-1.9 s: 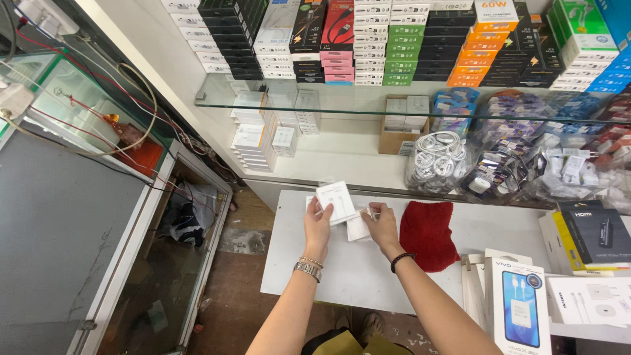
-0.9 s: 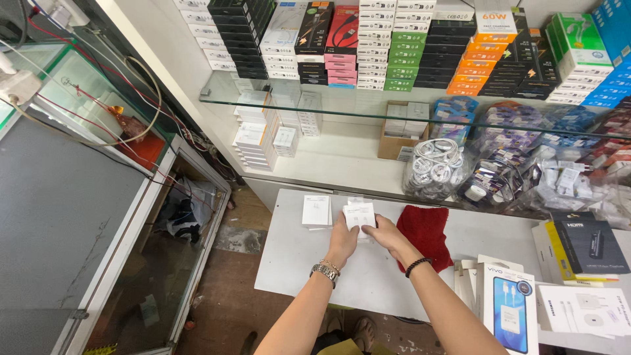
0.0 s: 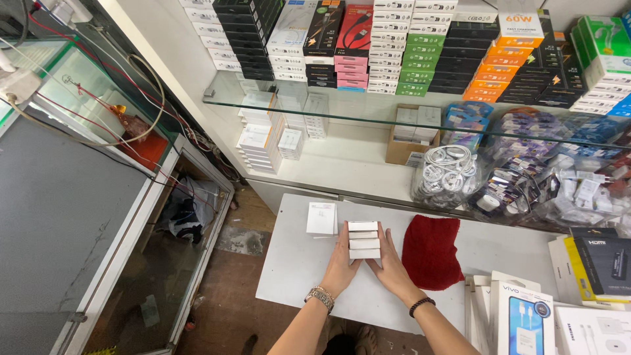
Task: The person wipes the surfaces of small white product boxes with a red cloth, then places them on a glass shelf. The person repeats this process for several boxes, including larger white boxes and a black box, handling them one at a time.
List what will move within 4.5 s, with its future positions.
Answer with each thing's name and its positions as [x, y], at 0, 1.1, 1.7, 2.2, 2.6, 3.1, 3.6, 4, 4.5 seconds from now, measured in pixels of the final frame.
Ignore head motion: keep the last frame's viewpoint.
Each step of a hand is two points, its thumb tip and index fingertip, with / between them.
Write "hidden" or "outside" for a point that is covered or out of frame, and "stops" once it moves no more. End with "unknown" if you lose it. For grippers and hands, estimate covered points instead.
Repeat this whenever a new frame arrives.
stack of small white boxes: [364, 240] [299, 141] [287, 125] stops
pair of small white boxes: hidden [367, 232] [367, 232] [367, 232] [367, 232] [370, 236] [371, 223] [371, 210] [302, 154]
left hand: [362, 257]/[343, 219] [289, 154]/[290, 162] [284, 131]/[297, 136] [282, 136]/[292, 145] [337, 163]/[335, 160] [369, 223]/[357, 209] [364, 235]/[355, 210] [369, 218]/[359, 208] [296, 159]/[297, 161]
right hand: [364, 258]/[379, 221] [307, 141]/[310, 147] [291, 124]/[300, 135] [323, 127]/[325, 139] [366, 154]/[361, 158] [381, 217]/[382, 222] [374, 236]/[378, 216] [380, 214]/[379, 196] [319, 155]/[317, 155]

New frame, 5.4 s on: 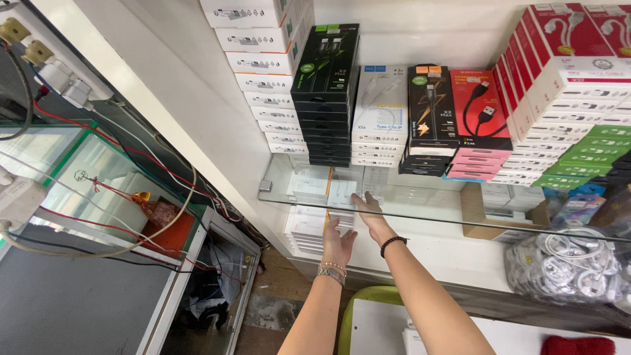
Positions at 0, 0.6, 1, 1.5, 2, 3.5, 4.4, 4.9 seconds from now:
stack of small white boxes: [414, 341] [414, 341] [426, 351] [410, 310] [391, 209] [355, 190] hidden hidden
left hand: [338, 216]/[334, 221] [387, 296]/[382, 297] [404, 318]/[403, 311] [396, 286]/[382, 284] [357, 229]/[349, 210] [345, 171]/[336, 158] [556, 313]/[560, 306] outside
right hand: [347, 189]/[364, 188] [428, 273]/[429, 275] [417, 348]/[407, 322] [418, 296]/[404, 289] [402, 209]/[399, 197] [364, 174]/[368, 161] [572, 312]/[553, 294] outside

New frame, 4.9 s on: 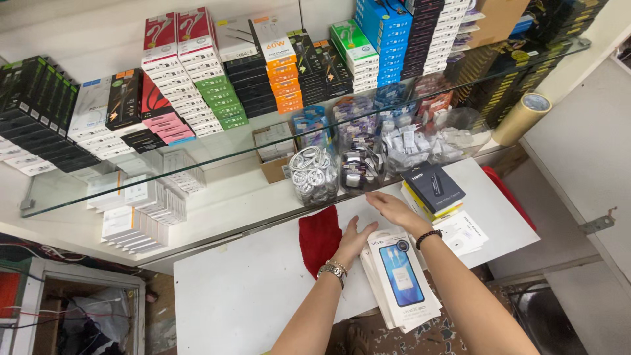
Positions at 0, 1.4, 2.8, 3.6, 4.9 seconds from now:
red cloth: [319, 239] [319, 239] [319, 239] [324, 233] [277, 202]
stack of white and blue Vivo boxes: [400, 275] [364, 234] [365, 224] stops
white Samsung adapter box: [459, 235] [459, 235] [436, 222] [272, 250] [262, 220]
left hand: [379, 225]/[356, 218] [354, 227]/[343, 224] [421, 226]/[400, 207] [271, 247]/[268, 245] [279, 220]/[264, 206]
right hand: [363, 192]/[363, 193] [366, 240]/[381, 234] [436, 218]/[437, 198] [290, 231]/[301, 219] [272, 185]/[270, 171]

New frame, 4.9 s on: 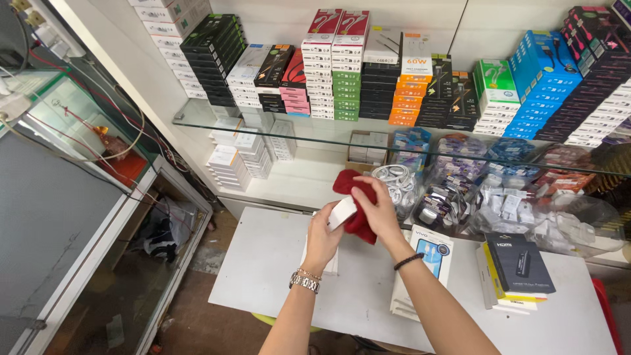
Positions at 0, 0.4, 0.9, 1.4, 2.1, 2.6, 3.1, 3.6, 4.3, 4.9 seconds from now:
red cloth: [357, 205] [363, 202] [359, 202] [343, 209] [368, 217] [370, 218] [339, 205] [347, 206] [329, 204] [309, 199]
white Samsung adapter box: [338, 214] [342, 212] [324, 212] [284, 201] [274, 236] [264, 240] stops
white Samsung adapter box: [329, 260] [329, 260] [329, 260] [329, 260] [329, 260] [313, 242] [312, 235] [305, 222] [279, 209] [271, 206]
left hand: [349, 222]/[342, 203] [343, 218]/[336, 202] [322, 197]/[320, 191] [283, 197]/[285, 196] [292, 223]/[273, 214] [324, 232]/[312, 228] [319, 215]/[318, 213] [324, 231]/[313, 215] [291, 190]/[290, 185] [270, 190]/[287, 183]
right hand: [358, 188]/[361, 175] [360, 181]/[361, 174] [356, 194]/[360, 180] [342, 205]/[349, 186] [370, 201]/[373, 192] [373, 201]/[375, 192] [337, 202]/[344, 183] [341, 193]/[342, 185] [322, 192]/[324, 182] [308, 209]/[303, 193]

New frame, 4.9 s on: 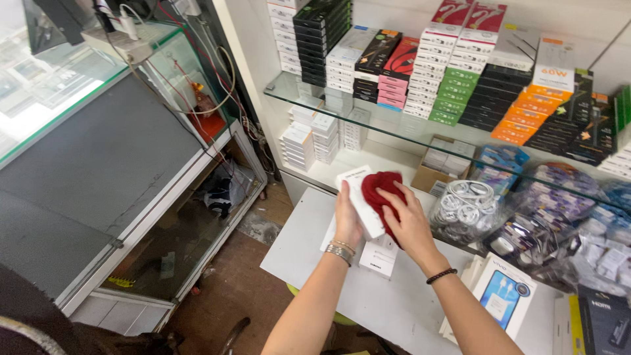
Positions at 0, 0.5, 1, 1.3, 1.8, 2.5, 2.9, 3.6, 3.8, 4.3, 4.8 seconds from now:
red cloth: [385, 200] [438, 238] [445, 250] [442, 252] [410, 223] [441, 205] [432, 196] [400, 194] [430, 210] [434, 225] [429, 225]
white Samsung adapter box: [361, 202] [343, 227] [338, 235] [338, 235] [338, 235] [338, 235] [338, 235] [338, 235] [338, 235] hidden hidden
white Samsung adapter box: [380, 255] [380, 255] [389, 248] [389, 249] [404, 208] [420, 216] [403, 221] [356, 198] [344, 211] [337, 230] [337, 230]
white Samsung adapter box: hidden hidden hidden hidden [391, 260] [391, 260] [391, 260] [391, 260] [391, 260] [394, 247] [423, 248]
left hand: [346, 181]/[363, 178] [351, 214]/[332, 199] [400, 256]/[370, 232] [402, 256]/[367, 231] [394, 199]/[401, 201] [414, 226]/[405, 206] [408, 213]/[401, 200] [341, 185]/[347, 184] [345, 195]/[330, 193] [404, 256]/[390, 218] [418, 236]/[400, 222]
right hand: [383, 210]/[381, 193] [444, 227]/[450, 215] [454, 237]/[459, 228] [454, 238]/[455, 233] [406, 227]/[417, 204] [445, 191]/[454, 180] [437, 182]/[429, 174] [401, 196]/[410, 180] [434, 199]/[443, 187] [439, 211]/[445, 202] [429, 223]/[441, 209]

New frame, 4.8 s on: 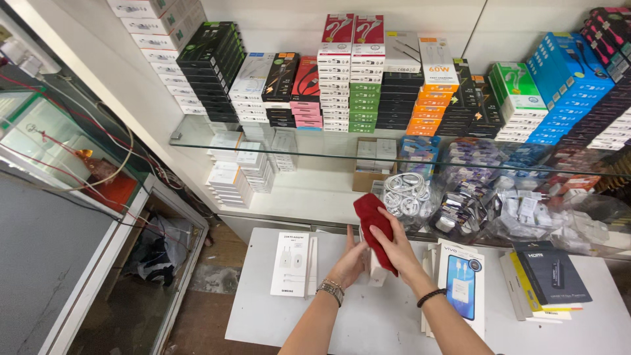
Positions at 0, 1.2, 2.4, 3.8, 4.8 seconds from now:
red cloth: [375, 227] [351, 225] [353, 252] [378, 274] [378, 274]
white Samsung adapter box: [375, 258] [349, 256] [293, 258] stops
box stack topped by black HDMI box: [550, 276] [550, 276] [550, 276] [539, 280] [495, 226]
left hand: [368, 241]/[349, 230] [356, 251]/[341, 232] [295, 242]/[279, 231] [520, 273]/[474, 267] [479, 222]/[461, 222]
right hand: [374, 228]/[380, 209] [360, 212]/[360, 205] [349, 244]/[356, 229] [558, 264]/[557, 273] [500, 239]/[483, 239]

